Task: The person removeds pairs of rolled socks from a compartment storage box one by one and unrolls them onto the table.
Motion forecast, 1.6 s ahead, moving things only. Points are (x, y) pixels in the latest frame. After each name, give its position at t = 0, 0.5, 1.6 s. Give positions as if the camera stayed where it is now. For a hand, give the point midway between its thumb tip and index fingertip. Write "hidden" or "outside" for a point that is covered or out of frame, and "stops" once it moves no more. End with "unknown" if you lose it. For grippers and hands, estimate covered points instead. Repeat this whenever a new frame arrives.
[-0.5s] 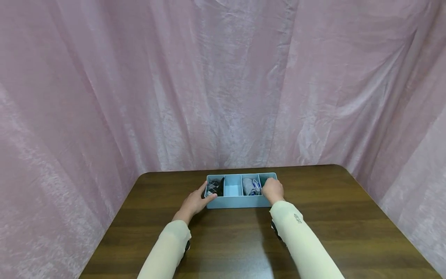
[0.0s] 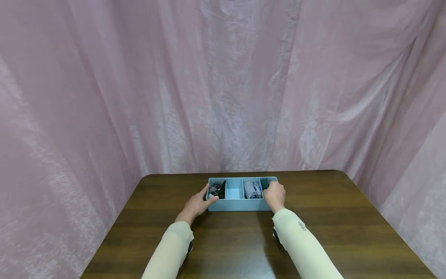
dark green sock with yellow tag: (266, 184) (268, 180) (252, 188)
dark green sock with yellow tag: (266, 184) (268, 180) (252, 189)
left hand: (211, 188) (231, 182) (249, 187)
right hand: (266, 190) (270, 176) (254, 188)

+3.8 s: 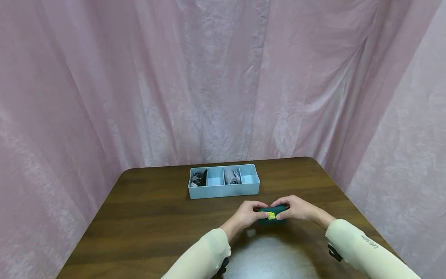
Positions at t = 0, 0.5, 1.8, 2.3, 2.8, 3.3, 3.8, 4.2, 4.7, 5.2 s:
dark green sock with yellow tag: (272, 213) (279, 224) (279, 230) (278, 231) (279, 232) (279, 229) (279, 228) (279, 225) (279, 224) (278, 221)
dark green sock with yellow tag: (272, 214) (279, 225) (279, 233) (278, 233) (278, 233) (279, 230) (279, 229) (279, 227) (279, 225) (278, 222)
left hand: (266, 211) (257, 211) (266, 231) (269, 231) (268, 238) stops
right hand: (271, 212) (278, 222) (279, 216) (278, 214) (276, 218) (274, 208) (273, 204) (274, 200) (273, 200) (271, 193)

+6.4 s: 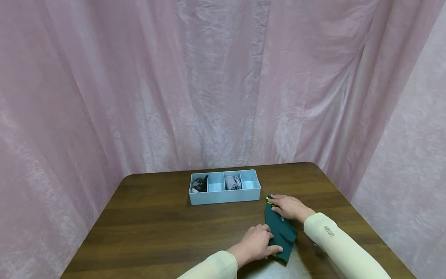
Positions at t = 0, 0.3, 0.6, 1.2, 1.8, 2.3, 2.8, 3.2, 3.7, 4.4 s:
dark green sock with yellow tag: (280, 229) (281, 230) (279, 230) (279, 229) (279, 229) (278, 227) (275, 228) (273, 228) (269, 231) (265, 234)
dark green sock with yellow tag: (282, 231) (282, 232) (280, 233) (279, 232) (279, 233) (277, 232) (274, 234) (271, 234) (266, 235) (263, 237)
left hand: (274, 244) (268, 242) (261, 238) (257, 227) (256, 229) (251, 221) (246, 215) (257, 226) (251, 223) (252, 227)
right hand: (268, 204) (279, 206) (288, 211) (292, 211) (294, 220) (297, 227) (295, 230) (286, 235) (280, 243) (275, 249)

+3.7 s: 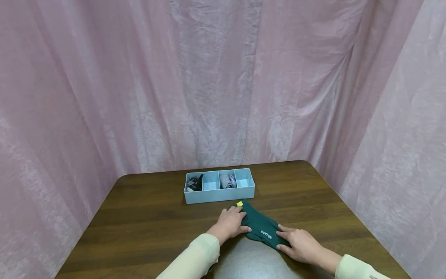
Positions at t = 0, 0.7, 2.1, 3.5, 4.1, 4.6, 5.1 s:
dark green sock with yellow tag: (263, 228) (259, 231) (254, 234) (260, 233) (277, 229) (281, 232) (280, 234)
dark green sock with yellow tag: (261, 232) (258, 234) (251, 241) (249, 242) (254, 238) stops
left hand: (246, 221) (247, 224) (232, 224) (234, 229) stops
right hand: (273, 239) (269, 245) (260, 220) (265, 220) (283, 223) (278, 222) (273, 235)

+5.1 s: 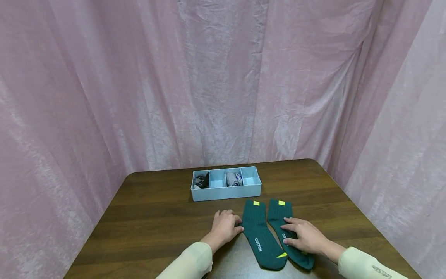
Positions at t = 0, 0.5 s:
right hand: (279, 233) (276, 222)

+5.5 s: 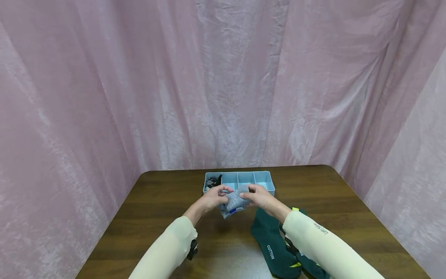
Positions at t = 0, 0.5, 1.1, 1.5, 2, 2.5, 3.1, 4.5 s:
pair of gray socks with blue tag: (235, 202) (232, 220) (234, 243) (234, 243) (231, 242) stops
left hand: (229, 196) (228, 216) (229, 235) (229, 238) (231, 235) (229, 229) (229, 228) (224, 215)
right hand: (237, 192) (236, 210) (237, 237) (237, 234) (235, 239) (235, 253) (235, 258) (231, 256)

